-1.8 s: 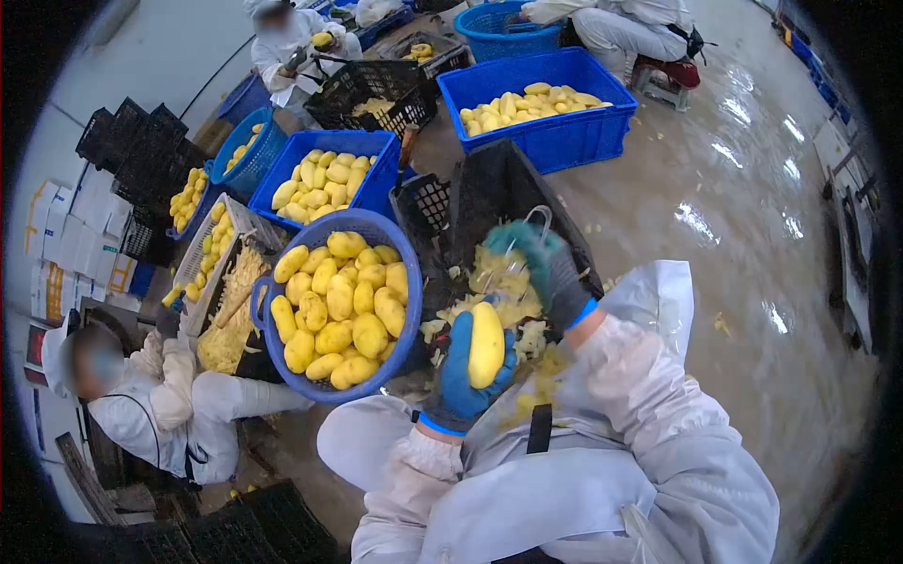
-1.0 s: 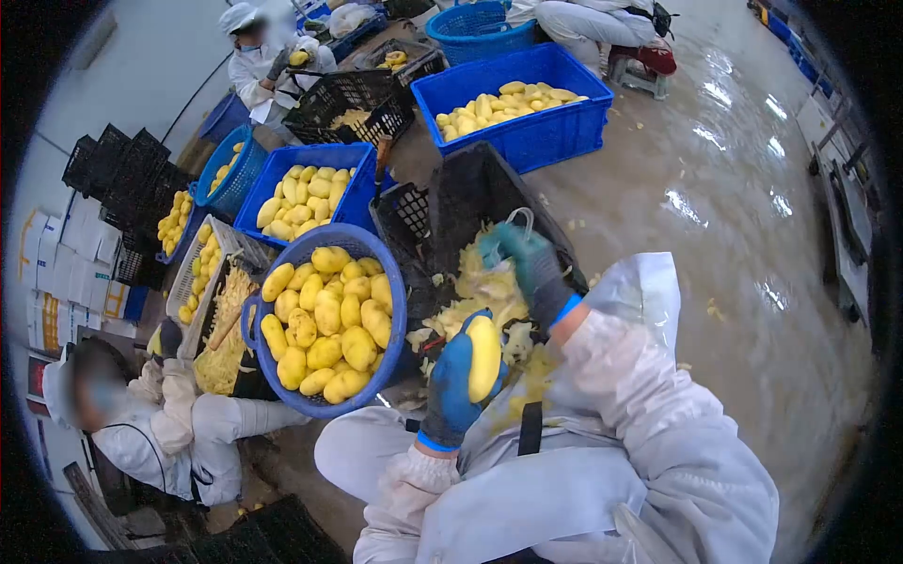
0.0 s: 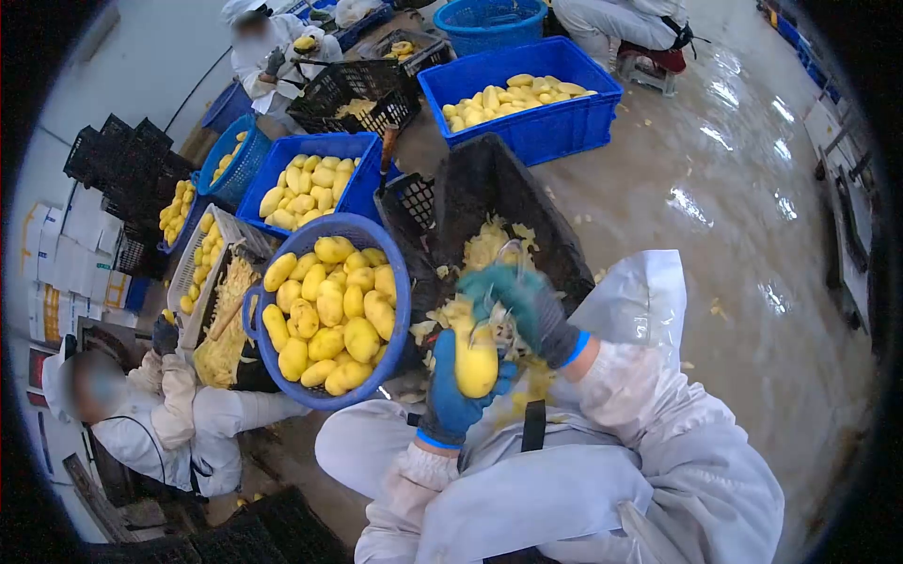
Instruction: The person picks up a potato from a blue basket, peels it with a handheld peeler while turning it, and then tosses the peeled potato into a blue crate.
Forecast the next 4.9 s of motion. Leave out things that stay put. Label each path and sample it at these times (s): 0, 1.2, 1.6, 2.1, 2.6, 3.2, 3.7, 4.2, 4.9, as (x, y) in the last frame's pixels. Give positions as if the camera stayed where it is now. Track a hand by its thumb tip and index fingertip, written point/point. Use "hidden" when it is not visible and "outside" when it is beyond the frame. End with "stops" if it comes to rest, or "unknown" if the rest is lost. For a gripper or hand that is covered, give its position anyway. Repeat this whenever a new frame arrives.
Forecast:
metal Y-shaped peeler: (494, 289) (493, 294) (486, 294) (520, 264) (522, 254) (500, 319) (494, 326) (514, 267) (513, 290)
slender yellow potato: (476, 361) (486, 357) (471, 350) (461, 351) (469, 364) (443, 330) (486, 360) stops
left hand: (467, 354)/(493, 330) (461, 337)/(482, 318) (467, 336)/(470, 314) (463, 356)/(454, 314) (447, 344)/(467, 326) (433, 334)/(439, 307) (512, 379)/(493, 344) (495, 373)/(466, 326) (502, 377)/(506, 356)
right hand: (500, 262)/(483, 270) (504, 264)/(483, 264) (489, 286)/(473, 278) (505, 266)/(486, 261) (511, 249)/(493, 249) (508, 291)/(483, 293) (490, 314)/(473, 315) (508, 267)/(493, 268) (514, 280)/(497, 278)

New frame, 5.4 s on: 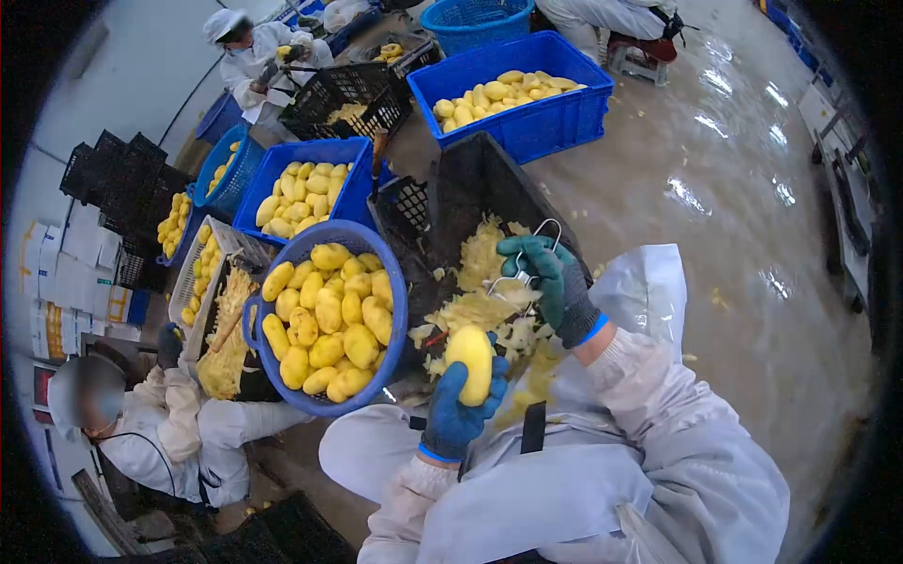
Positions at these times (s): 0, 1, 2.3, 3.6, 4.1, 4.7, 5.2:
metal Y-shaped peeler: (526, 264) (546, 233) (518, 244) (469, 340) (493, 274) (489, 281) (482, 299)
slender yellow potato: (470, 364) (366, 283) hidden hidden hidden hidden hidden
long oval yellow potato: (327, 310) (327, 310) (314, 321) (441, 376) (449, 369) (454, 372) (448, 365)
left hand: (457, 362)/(484, 345) (364, 287)/(380, 281) (306, 317)/(315, 305) (433, 370)/(445, 340) (419, 351)/(437, 330) (433, 354)/(449, 328) (445, 360)/(453, 330)
right hand: (512, 267)/(494, 264) (545, 209)/(533, 216) (509, 223)/(502, 231) (466, 324)/(456, 318) (479, 290)/(467, 275) (475, 301)/(465, 283) (482, 279)/(461, 278)

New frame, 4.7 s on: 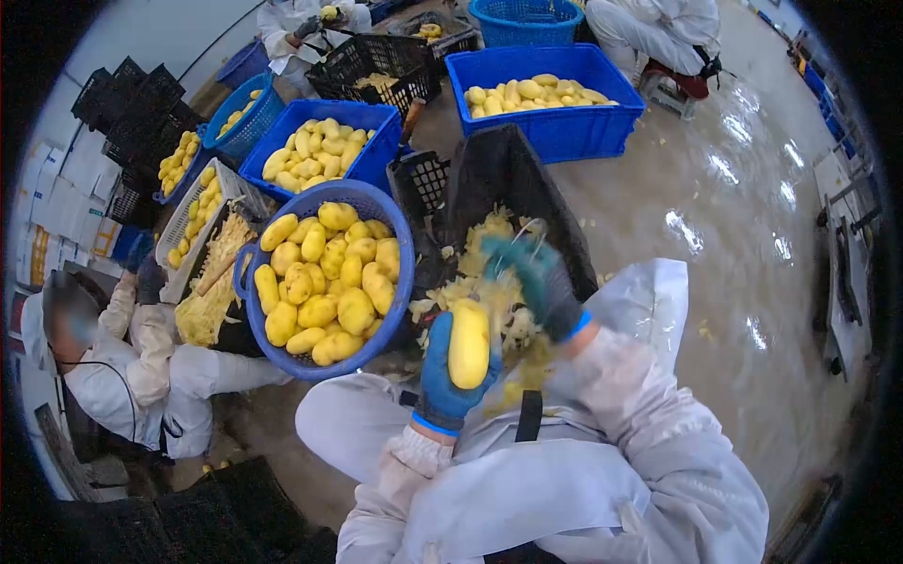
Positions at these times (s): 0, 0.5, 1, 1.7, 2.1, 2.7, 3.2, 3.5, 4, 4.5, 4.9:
metal Y-shaped peeler: (515, 261) (508, 276) (527, 256) (521, 256) (540, 243) (536, 255) (531, 254) (533, 241) (524, 254) (511, 271) (536, 254)
long oval yellow potato: (468, 344) (469, 333) (477, 334) (490, 341) (486, 344) (474, 335) (470, 344) (481, 345) (495, 339) stops
left hand: (448, 323)/(466, 301) (464, 329)/(471, 302) (495, 336)/(481, 303) (470, 339)/(477, 304) (481, 345)/(470, 300) (483, 347)/(475, 306) (456, 345)/(475, 317) (450, 329)/(484, 311) (464, 338)/(489, 311) (491, 347)/(484, 314) (483, 344)/(469, 305)
right hand: (498, 278)/(490, 258) (512, 255)/(489, 252) (505, 262)/(488, 248) (516, 248)/(496, 246) (537, 230)/(517, 231) (520, 263)/(504, 254) (516, 255)/(500, 247) (519, 243)/(501, 238) (518, 251)/(499, 248) (517, 258)/(498, 257) (532, 243)/(515, 240)

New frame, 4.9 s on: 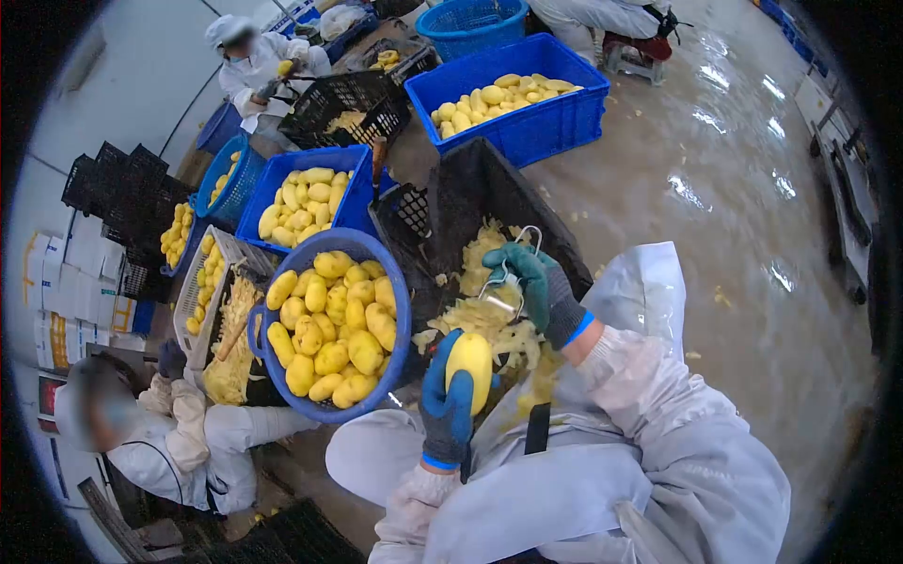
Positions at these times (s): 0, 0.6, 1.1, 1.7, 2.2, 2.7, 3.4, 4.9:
metal Y-shaped peeler: (511, 274) (499, 297) (510, 271) (517, 267) (508, 262) (506, 262) (504, 272) (522, 284)
long oval yellow potato: (470, 371) (461, 367) (465, 367) (463, 365) (471, 370) (472, 369) (465, 370) (457, 353)
left hand: (470, 373)/(453, 338) (444, 365)/(458, 336) (481, 366)/(461, 334) (469, 357)/(456, 336) (454, 360)/(461, 330) (445, 355)/(466, 328) (470, 365)/(469, 339) (431, 348)/(442, 321)
right hand: (504, 264)/(488, 264) (492, 297)/(472, 296) (492, 284)/(480, 277) (504, 267)/(482, 269) (502, 260)/(481, 258) (496, 277)/(480, 272) (488, 286)/(469, 271) (512, 264)/(485, 276)

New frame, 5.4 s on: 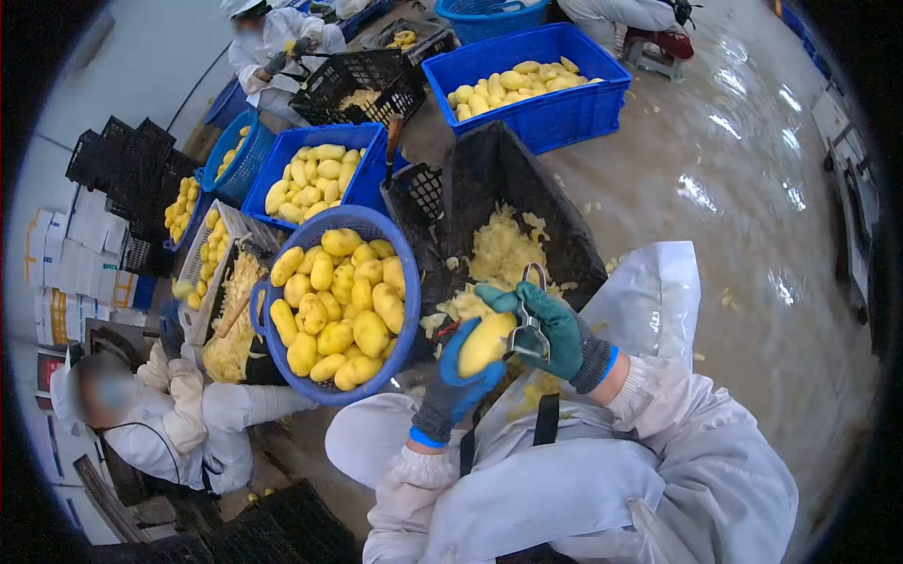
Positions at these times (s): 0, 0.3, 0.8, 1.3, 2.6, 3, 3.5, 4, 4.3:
metal Y-shaped peeler: (531, 316) (527, 300) (531, 264) (521, 276) (501, 311) (539, 256) (523, 261) (513, 276) (566, 212)
long oval yellow potato: (485, 344) (489, 356) (499, 357) (501, 356) (499, 351) (502, 353) (501, 351) (486, 359) (489, 353)
left hand: (503, 369)/(477, 323) (517, 376)/(491, 338) (513, 375)/(485, 334) (521, 374)/(505, 340) (519, 368)/(480, 324) (509, 361)/(499, 328) (475, 354)/(508, 328) (494, 369)/(499, 326) (474, 344)/(501, 333)
right hand: (528, 290)/(493, 301) (517, 293)/(492, 295) (513, 271)/(497, 274) (518, 272)/(503, 277) (503, 281)/(496, 284) (530, 253)/(515, 255) (525, 249)/(510, 254) (516, 250)/(498, 260) (562, 197)/(547, 202)

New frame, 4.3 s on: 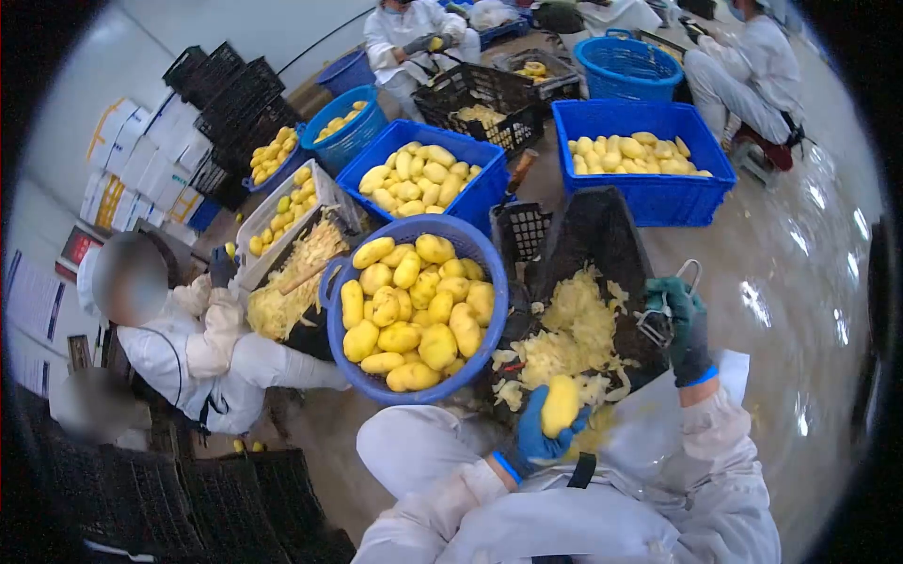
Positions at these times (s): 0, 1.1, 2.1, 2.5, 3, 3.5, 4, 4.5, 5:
metal Y-shaped peeler: (669, 303) (630, 320) (619, 337) (587, 361) (607, 351) (629, 335) (626, 334) (602, 367) (588, 383)
large plump yellow potato: (437, 347) (462, 348) (544, 417) (551, 420) (557, 420) (557, 419) (548, 407) (556, 397) (553, 393)
left hand: (552, 393)/(575, 390) (431, 332)/(464, 314) (562, 425)/(546, 379) (550, 422)/(555, 379) (567, 442)/(561, 379) (565, 433)/(564, 375) (527, 393)/(557, 372) (536, 385)/(559, 367) (541, 382)/(558, 364)
right hand: (670, 289)/(656, 289) (627, 310)/(616, 310) (609, 329)/(594, 328) (590, 352)/(578, 344) (603, 341)/(589, 339) (618, 333)/(602, 325) (616, 331)/(599, 326) (592, 361)/(576, 355) (594, 370)/(578, 352)

